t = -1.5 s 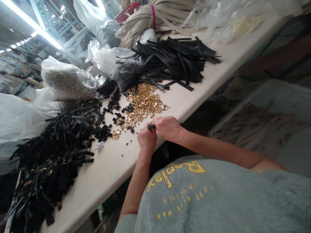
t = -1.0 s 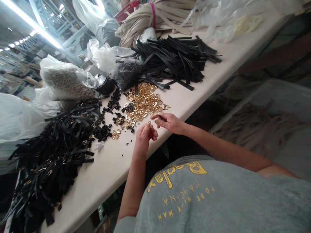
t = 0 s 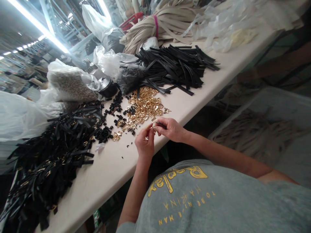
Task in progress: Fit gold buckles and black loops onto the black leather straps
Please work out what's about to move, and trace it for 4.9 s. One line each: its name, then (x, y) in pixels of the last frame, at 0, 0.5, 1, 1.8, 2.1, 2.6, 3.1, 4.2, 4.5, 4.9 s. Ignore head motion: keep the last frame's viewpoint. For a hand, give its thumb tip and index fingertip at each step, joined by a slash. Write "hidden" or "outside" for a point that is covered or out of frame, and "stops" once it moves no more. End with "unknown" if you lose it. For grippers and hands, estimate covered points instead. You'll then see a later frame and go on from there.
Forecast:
black leather strap: (161, 125) (158, 123) (159, 121) (161, 120) (159, 127) (163, 127) (162, 131) (160, 125) (157, 129) (158, 132)
gold buckle: (154, 127) (153, 129) (152, 130) (154, 130) (153, 135) (154, 130) (154, 129) (150, 129) stops
left hand: (152, 130)/(151, 124) (151, 128)/(153, 125) (155, 134)/(150, 130) (147, 130)/(150, 132) (150, 130)/(149, 133) (151, 129)/(151, 131) (153, 130)/(151, 128) (151, 128)/(147, 128) (149, 129)/(146, 126) (150, 130)/(148, 127)
right hand: (156, 129)/(158, 131) (153, 126)/(156, 129) (150, 128)/(155, 130) (152, 127)/(155, 128) (151, 132)/(154, 134) (154, 129)/(153, 129) (156, 132)/(150, 129) (159, 126)/(159, 132) (159, 129)/(164, 134) (158, 133)/(159, 135)

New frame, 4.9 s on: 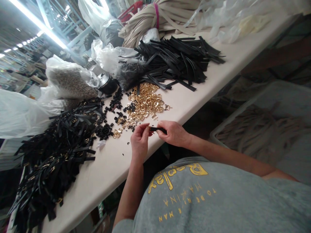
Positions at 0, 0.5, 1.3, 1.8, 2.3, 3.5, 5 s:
black leather strap: (158, 129) (157, 132) (152, 133) (149, 133) (149, 133) (152, 133) (154, 133)
left hand: (150, 128)/(149, 125) (149, 128)/(149, 126) (146, 131)/(143, 129) (146, 134)/(140, 126) (146, 134)/(144, 129) (150, 136)/(147, 132) (150, 132)/(149, 132)
right hand: (159, 131)/(160, 133) (157, 133)/(158, 135) (152, 133)/(154, 138) (151, 134)/(151, 137) (151, 135)/(153, 138) (153, 133)/(153, 136) (153, 136)/(160, 138)

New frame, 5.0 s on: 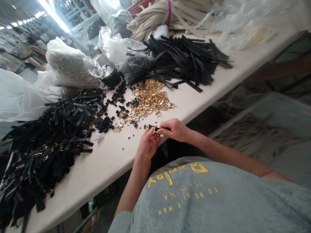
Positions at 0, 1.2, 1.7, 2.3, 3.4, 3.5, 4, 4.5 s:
black leather strap: (158, 129) (156, 131) (157, 129) (159, 129) (157, 133) (157, 133) (158, 132) (159, 136)
right hand: (157, 132)/(164, 135) (160, 129)/(164, 136) (160, 129)/(157, 127) (160, 131)/(156, 131) (161, 132)/(154, 128) (161, 132)/(158, 128) (160, 135)/(164, 138) (160, 134)/(163, 139)

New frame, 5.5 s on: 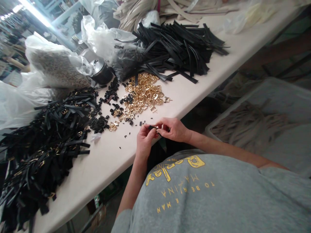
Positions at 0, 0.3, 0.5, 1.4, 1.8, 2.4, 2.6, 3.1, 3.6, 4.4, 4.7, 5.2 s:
gold buckle: (157, 129) (157, 129) (156, 130) (156, 129) (157, 128) (154, 130) (153, 129) (150, 130) (145, 128) (149, 130) (153, 129) (152, 129)
left hand: (156, 129)/(153, 129) (157, 131)/(154, 129) (155, 130)/(152, 128) (156, 130)/(154, 127) (158, 130)/(155, 127) (154, 131)/(154, 127) (153, 130)/(153, 127) (147, 130)/(148, 127) (142, 128)/(141, 126) (146, 128)/(147, 124) (151, 128)/(151, 125) (150, 129)/(149, 127)
right hand: (158, 130)/(157, 128) (159, 130)/(159, 132) (160, 130)/(159, 127) (158, 131)/(160, 137) (158, 131)/(162, 136) (156, 131)/(159, 137) (156, 130)/(160, 135) (154, 132)/(154, 133) (160, 134)/(164, 137) (156, 133)/(157, 137) (155, 130)/(151, 132) (159, 133)/(159, 136)

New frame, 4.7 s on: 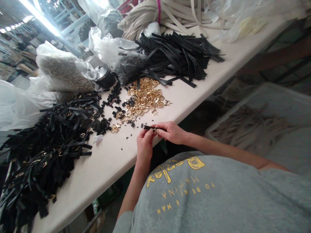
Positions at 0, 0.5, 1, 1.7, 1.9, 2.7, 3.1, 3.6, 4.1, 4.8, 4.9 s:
black leather strap: (153, 128) (153, 130) (154, 131) (152, 129) (152, 129) (159, 134) (157, 134) (155, 135) (154, 136) (154, 118) (152, 114)
gold buckle: (155, 130) (153, 130) (153, 131) (155, 131) (155, 131) (157, 133) (154, 131) (155, 135) (155, 136) (153, 124) (151, 124)
left hand: (153, 130)/(152, 127) (151, 130)/(150, 128) (151, 130)/(150, 129) (153, 130)/(152, 129) (153, 129)/(151, 130) (157, 135)/(155, 129) (156, 135)/(152, 132) (154, 136)/(154, 133) (155, 137)/(152, 134) (153, 125)/(154, 128) (152, 124)/(154, 126)
right hand: (156, 132)/(153, 134) (160, 134)/(160, 137) (162, 135)/(162, 138) (158, 132)/(157, 137) (157, 132)/(157, 137) (158, 135)/(161, 138) (157, 133)/(162, 136) (157, 134)/(162, 138) (157, 134)/(164, 135) (153, 119)/(152, 117) (155, 116)/(153, 113)

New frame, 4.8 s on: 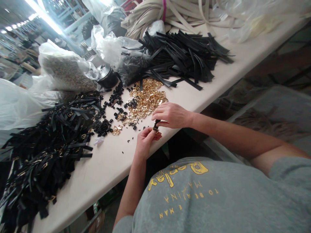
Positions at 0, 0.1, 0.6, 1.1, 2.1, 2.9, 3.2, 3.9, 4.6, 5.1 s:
black leather strap: (157, 122) (155, 118) (153, 118) (159, 122) (155, 120) (149, 125) (150, 121) (147, 116) (140, 123) (143, 122)
left hand: (156, 129)/(157, 132) (155, 129)/(156, 131) (157, 130)/(158, 129) (158, 131)/(162, 135) (158, 130)/(159, 131) (158, 132)/(158, 132) (157, 132)/(157, 131) (151, 128)/(152, 125) (149, 128)/(150, 127) (146, 125)/(152, 131)
right hand: (156, 124)/(155, 121) (158, 121)/(156, 117) (158, 133)/(158, 126) (160, 135)/(161, 132) (159, 130)/(161, 128) (158, 129)/(159, 130) (156, 129)/(155, 132) (154, 129)/(156, 130) (153, 132)/(157, 134) (155, 129)/(159, 131)

